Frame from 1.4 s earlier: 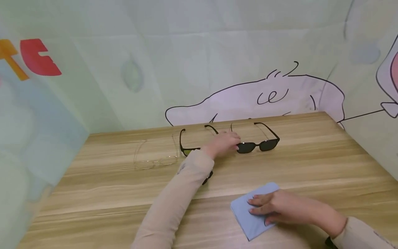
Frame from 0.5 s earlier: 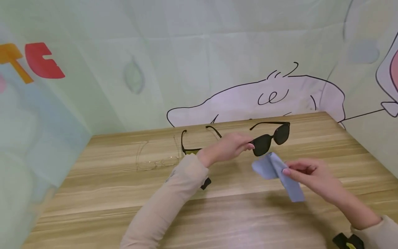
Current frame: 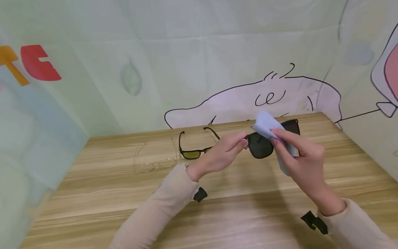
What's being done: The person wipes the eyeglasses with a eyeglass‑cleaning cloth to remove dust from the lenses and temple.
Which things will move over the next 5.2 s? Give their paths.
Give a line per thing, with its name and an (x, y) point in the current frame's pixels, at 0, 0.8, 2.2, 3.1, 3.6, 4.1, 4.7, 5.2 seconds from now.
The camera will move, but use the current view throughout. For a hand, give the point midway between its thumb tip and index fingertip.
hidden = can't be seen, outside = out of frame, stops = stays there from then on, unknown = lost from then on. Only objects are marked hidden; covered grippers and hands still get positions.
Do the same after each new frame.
black sunglasses with dark lenses: (274, 137) (266, 132) (252, 134) (257, 138) (254, 142) (245, 132) (248, 135) (254, 145)
light blue cleaning cloth: (274, 136) (247, 151) (249, 145) (234, 155) (243, 146) (244, 146) (231, 154) (232, 152)
left hand: (240, 144) (231, 142) (219, 151) (227, 151) (226, 150) (214, 148) (220, 143) (225, 154)
right hand: (266, 135) (239, 161) (246, 155) (231, 163) (240, 149) (241, 158) (230, 166) (228, 158)

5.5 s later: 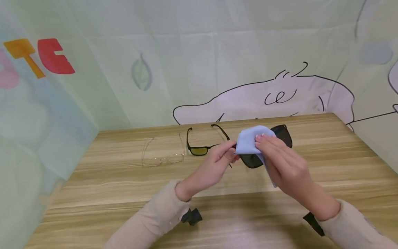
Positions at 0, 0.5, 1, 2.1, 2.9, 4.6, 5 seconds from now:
black sunglasses with dark lenses: (264, 145) (258, 141) (262, 146) (256, 147) (251, 147) (246, 142) (247, 141)
light blue cleaning cloth: (256, 144) (273, 136) (272, 136) (271, 144) (258, 147) (259, 146) (265, 142)
left hand: (233, 150) (221, 151) (223, 158) (218, 156) (220, 156) (218, 151) (213, 155)
right hand: (251, 149) (271, 142) (271, 139) (269, 152) (256, 154) (258, 154) (264, 151)

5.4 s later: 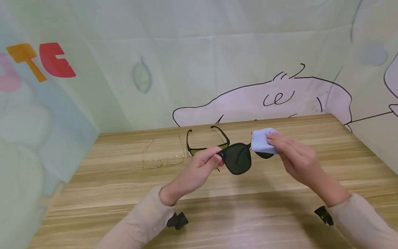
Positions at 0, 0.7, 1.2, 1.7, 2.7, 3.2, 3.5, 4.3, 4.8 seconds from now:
black sunglasses with dark lenses: (250, 147) (248, 149) (253, 154) (258, 153) (240, 172) (238, 184) (240, 189) (226, 199) (226, 198)
light blue cleaning cloth: (264, 141) (260, 147) (268, 148) (275, 159) (266, 181) (265, 155) (236, 162) (230, 174) (230, 180)
left hand: (214, 162) (216, 159) (221, 159) (215, 151) (212, 141) (213, 145) (213, 142) (214, 140) (211, 139)
right hand: (262, 146) (257, 157) (263, 152) (262, 152) (249, 170) (254, 147) (230, 164) (225, 175) (229, 184)

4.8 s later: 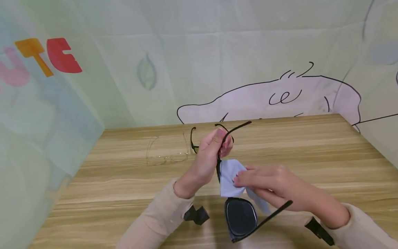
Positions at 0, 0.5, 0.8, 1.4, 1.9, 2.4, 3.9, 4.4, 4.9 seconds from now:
black sunglasses with dark lenses: (231, 197) (243, 193) (243, 196) (246, 200) (256, 193) (251, 192) (239, 189) (233, 177) (228, 180)
light blue cleaning cloth: (236, 179) (229, 176) (231, 178) (233, 185) (235, 172) (242, 176) (240, 171) (248, 188) (240, 194)
left hand: (217, 137) (224, 141) (222, 139) (222, 144) (222, 145) (217, 140) (214, 137) (199, 129) (199, 129)
right hand: (234, 183) (227, 177) (231, 181) (233, 187) (232, 175) (245, 180) (240, 171) (253, 191) (242, 197)

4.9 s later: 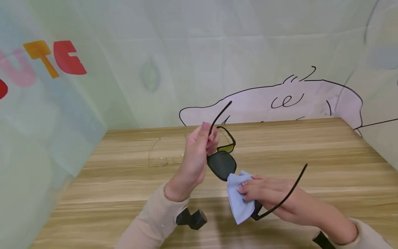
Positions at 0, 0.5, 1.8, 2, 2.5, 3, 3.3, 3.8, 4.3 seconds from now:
black sunglasses with dark lenses: (230, 182) (226, 177) (225, 174) (224, 173) (231, 179) (223, 177) (231, 180) (228, 179) (232, 178)
light blue cleaning cloth: (241, 196) (242, 195) (247, 184) (249, 184) (240, 188) (241, 195) (240, 193) (243, 201) hidden
left hand: (202, 131) (195, 127) (192, 128) (190, 127) (203, 132) (193, 129) (202, 134) stops
right hand: (243, 199) (246, 197) (248, 187) (250, 190) (240, 189) (244, 196) (241, 193) (246, 202) unknown

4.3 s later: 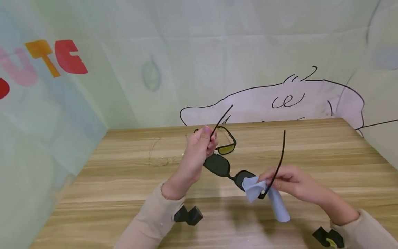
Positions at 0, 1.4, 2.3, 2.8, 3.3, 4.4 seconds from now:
black sunglasses with dark lenses: (232, 178) (238, 161) (243, 176) (244, 162) (244, 174) (256, 178)
light blue cleaning cloth: hidden (267, 154) (279, 141) (271, 148) (275, 149) (272, 136)
left hand: (203, 133) (211, 135) (227, 151) (214, 135) (222, 145) (241, 154)

